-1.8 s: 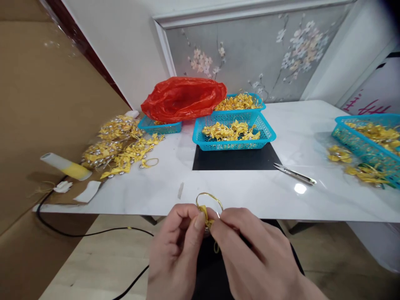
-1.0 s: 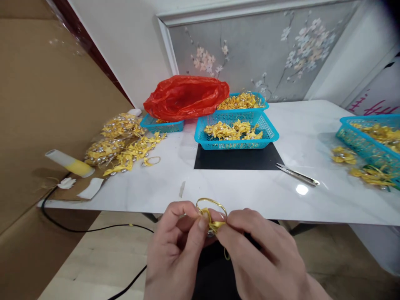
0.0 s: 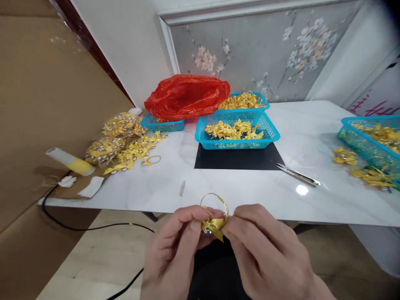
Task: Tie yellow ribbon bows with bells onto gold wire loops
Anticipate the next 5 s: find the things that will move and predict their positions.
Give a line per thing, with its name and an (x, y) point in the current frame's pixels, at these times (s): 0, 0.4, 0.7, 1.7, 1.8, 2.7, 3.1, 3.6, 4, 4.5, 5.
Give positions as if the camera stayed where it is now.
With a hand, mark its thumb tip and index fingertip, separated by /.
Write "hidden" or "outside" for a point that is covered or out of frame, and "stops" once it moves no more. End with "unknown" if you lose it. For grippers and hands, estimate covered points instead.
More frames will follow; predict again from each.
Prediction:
yellow bow with bell on gold loop: (214, 220) (215, 220) (219, 222) (217, 223) (217, 223) (212, 218) (212, 216) (212, 215) (214, 217) (230, 191) (238, 166)
left hand: (201, 216)/(207, 218) (210, 224)/(209, 220) (209, 231)/(216, 223) (216, 227)/(219, 217) (215, 224)/(219, 216) (208, 225)/(217, 219) (208, 226)/(220, 218) (206, 225)/(219, 215) (212, 231)/(214, 218) (228, 198)/(231, 196) (249, 174)/(251, 183)
right hand: (237, 223)/(220, 231) (236, 225)/(223, 242) (237, 232)/(241, 254) (237, 222)/(245, 239) (238, 223)/(242, 242) (236, 229)/(222, 226) (232, 231)/(232, 250) (237, 222)/(244, 251) (247, 223)/(250, 247) (242, 206)/(231, 208) (255, 181)/(242, 167)

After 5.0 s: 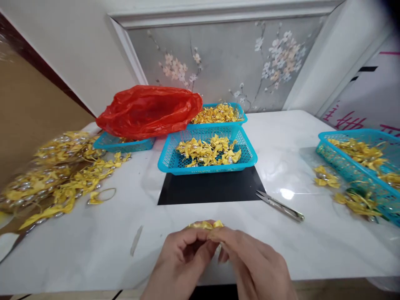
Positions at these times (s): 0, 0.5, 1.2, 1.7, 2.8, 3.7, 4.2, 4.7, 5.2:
yellow bow with bell on gold loop: (208, 225) (206, 245) (208, 253) (193, 263) (191, 265) (209, 275) (214, 276) (210, 266) (203, 254)
left hand: (223, 237)/(225, 253) (202, 246)/(203, 269) (206, 255)/(204, 276) (186, 256)/(180, 276) (197, 267)/(175, 274) (207, 278)/(208, 281) (210, 288)/(222, 281) (208, 279)/(223, 289) (199, 264)/(214, 270)
right hand: (231, 254)/(208, 237) (231, 250)/(208, 252) (225, 241)/(221, 258) (268, 228)/(264, 233) (281, 260)/(275, 252) unknown

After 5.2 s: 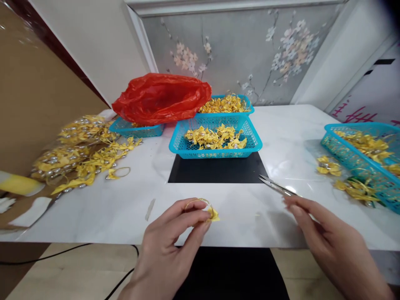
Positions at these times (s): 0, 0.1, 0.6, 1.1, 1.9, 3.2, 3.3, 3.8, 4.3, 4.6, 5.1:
yellow bow with bell on gold loop: (208, 212) (211, 219) (213, 224) (209, 224) (210, 224) (202, 218) (201, 219) (192, 210) (180, 225) (181, 238) (162, 270)
metal thread snips: (279, 187) (281, 188) (281, 204) (230, 239) (229, 232) (253, 222) (231, 224) (245, 196) (249, 178) (255, 187) (255, 187)
left hand: (203, 221)/(216, 222) (206, 224)/(218, 222) (208, 229)/(223, 233) (205, 230)/(219, 228) (207, 230)/(217, 224) (202, 224)/(213, 213) (201, 224)/(212, 212) (189, 214)/(187, 198) (182, 229)/(177, 214) (189, 237)/(182, 227) (151, 257)/(164, 259)
right hand: (291, 211)/(285, 202) (288, 198)/(286, 190) (278, 213)/(271, 211) (238, 249)/(228, 226) (238, 240)/(224, 225) (235, 228)/(229, 217) (222, 228)/(220, 233) (247, 200)/(245, 202) (253, 184)/(248, 175) (192, 233)/(178, 224) (172, 250)/(173, 269)

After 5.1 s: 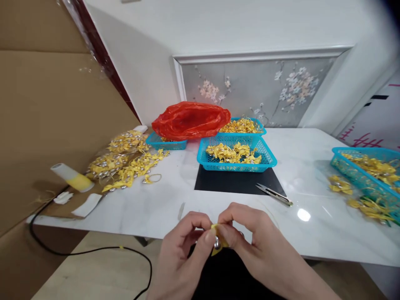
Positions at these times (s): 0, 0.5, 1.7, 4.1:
yellow bow with bell on gold loop: (216, 238) (217, 240) (209, 245) hidden
left hand: (211, 225)/(214, 233) (207, 225)/(214, 236) (214, 244)/(204, 220) (207, 203)/(213, 200)
right hand: (221, 226)/(222, 240) (217, 223)/(221, 242) (203, 228)/(212, 240) (259, 208)/(251, 206)

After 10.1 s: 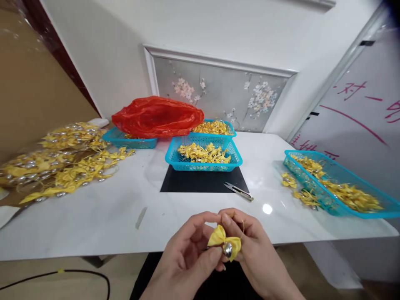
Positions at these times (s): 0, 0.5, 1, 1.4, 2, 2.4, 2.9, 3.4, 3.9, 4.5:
yellow bow with bell on gold loop: (226, 242) (228, 238) (224, 247) (219, 248) (221, 253) (214, 251) (212, 245) (211, 246) (212, 244) (214, 244)
left hand: (223, 243)/(222, 220) (224, 238)/(225, 244) (229, 250)/(217, 224) (214, 235)/(213, 240) (214, 247)/(207, 241) (216, 248)/(204, 231) (207, 241)/(203, 224) (219, 259)/(215, 241) (211, 263)/(205, 259) (202, 245)/(205, 242)
right hand: (222, 215)/(216, 228) (242, 233)/(232, 239) (231, 229)/(233, 257) (226, 236)/(229, 263) (215, 230)/(223, 255) (210, 230)/(208, 251) (219, 236)/(220, 256) (221, 245)/(221, 263) (224, 248)/(223, 261) (228, 242)/(225, 256)

